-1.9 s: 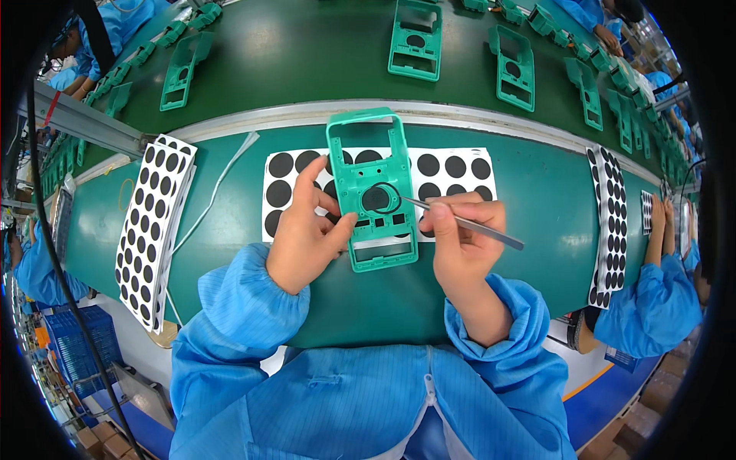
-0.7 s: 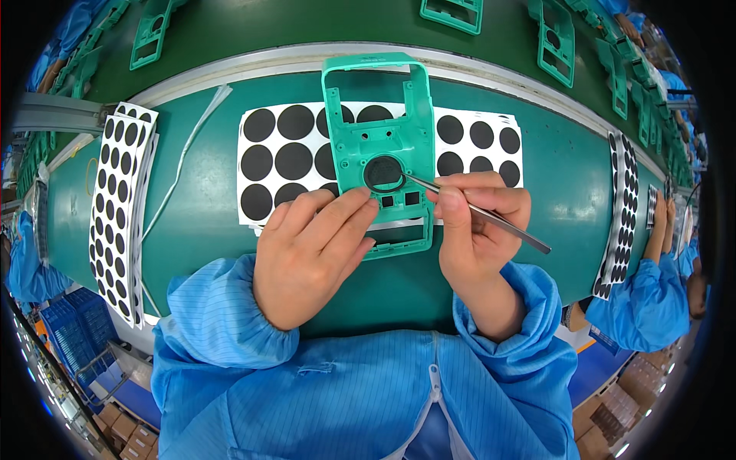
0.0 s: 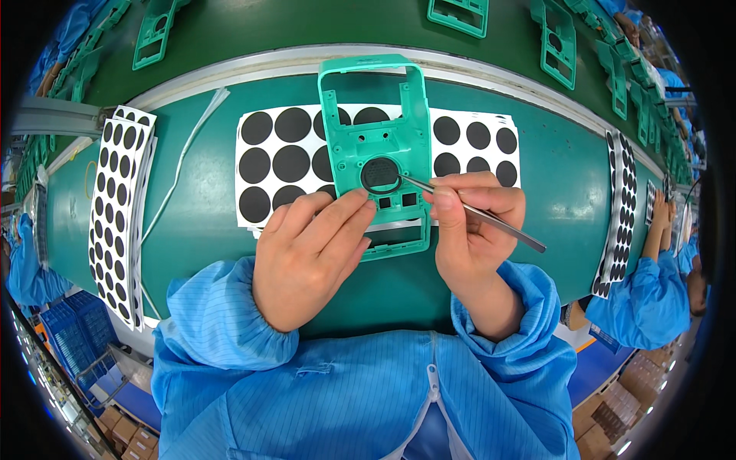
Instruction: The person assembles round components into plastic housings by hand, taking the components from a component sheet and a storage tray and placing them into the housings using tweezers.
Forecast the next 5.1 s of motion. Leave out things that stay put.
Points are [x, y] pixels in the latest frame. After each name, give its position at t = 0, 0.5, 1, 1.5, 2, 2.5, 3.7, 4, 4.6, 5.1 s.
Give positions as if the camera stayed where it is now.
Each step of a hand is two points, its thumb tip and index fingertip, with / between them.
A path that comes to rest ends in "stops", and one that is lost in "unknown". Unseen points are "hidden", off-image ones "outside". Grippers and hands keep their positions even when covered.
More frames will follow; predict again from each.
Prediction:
green plastic housing: [377, 159] [376, 158] [376, 157] [377, 157] [382, 156] [380, 153] [382, 156] [376, 154] [365, 153] [373, 1]
metal tweezers: [474, 213] [473, 211] [469, 209] [465, 204] [463, 201] [452, 217] [449, 219] [442, 219] [418, 212] [512, 153]
round black mesh sticker: [379, 174] [378, 173] [378, 172] [380, 171] [383, 168] [381, 167] [384, 171] [378, 169] [367, 169] [376, 4]
left hand: [351, 248]/[369, 209] [349, 246]/[369, 208] [348, 245]/[368, 207] [349, 245]/[368, 206] [362, 212]/[380, 174] [361, 202]/[384, 168] [365, 221]/[371, 182] [372, 214]/[360, 137] [340, 184]/[347, 137] outside
right hand: [434, 197]/[466, 195] [431, 197]/[462, 192] [427, 192]/[457, 187] [422, 185]/[448, 184] [423, 182]/[446, 181] [410, 191]/[430, 192] [405, 202]/[423, 203] [395, 203]/[412, 204] [385, 203]/[398, 203] [499, 134]/[502, 142]

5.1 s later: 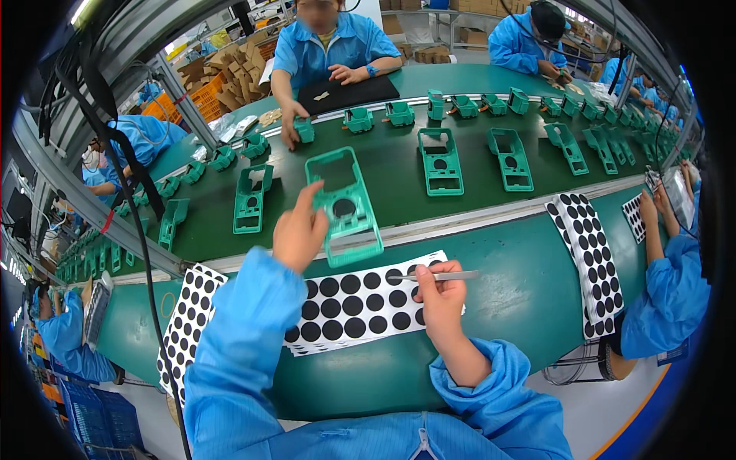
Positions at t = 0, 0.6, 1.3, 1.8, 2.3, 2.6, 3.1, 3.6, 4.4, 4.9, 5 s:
green plastic housing: [343, 205] [367, 173] [259, 207] stops
metal tweezers: [435, 276] [427, 278] [409, 285] [401, 288] [395, 287] [395, 288] [394, 290] [407, 286] [464, 252] [452, 255] [450, 256]
round black mesh sticker: [344, 208] [368, 175] [258, 209] stops
left hand: [319, 215]/[317, 186] [359, 179]/[352, 151] outside [194, 453]/[193, 447] outside outside outside outside outside [300, 362]/[318, 294] [299, 358]/[320, 296]
right hand: [419, 268]/[428, 271] [408, 271]/[419, 275] [390, 282]/[402, 282] [381, 286]/[392, 289] [375, 289]/[386, 291] [375, 290]/[387, 292] [375, 292]/[384, 292] [392, 281]/[404, 283] [453, 240]/[459, 246] [436, 248]/[444, 252] [434, 250]/[442, 253]

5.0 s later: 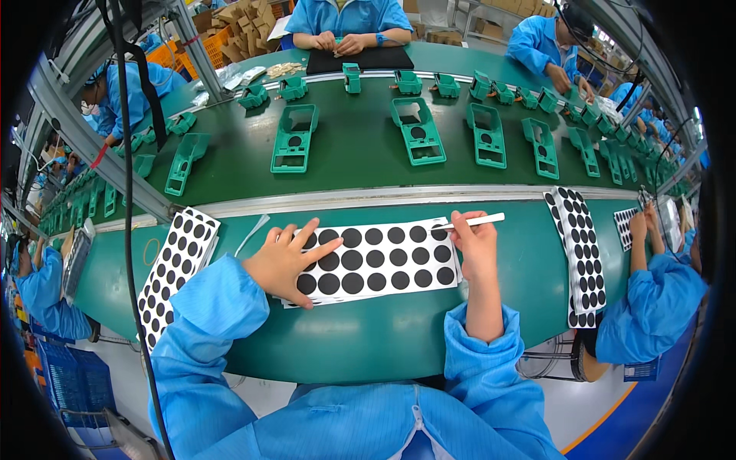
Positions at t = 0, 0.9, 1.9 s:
metal tweezers: [468, 222] [412, 231] [399, 230]
left hand: [307, 308]/[337, 244] [360, 289]/[362, 254] [356, 288]/[360, 252]
right hand: [455, 213]/[460, 218] [395, 227]/[406, 226] [380, 225]/[394, 228]

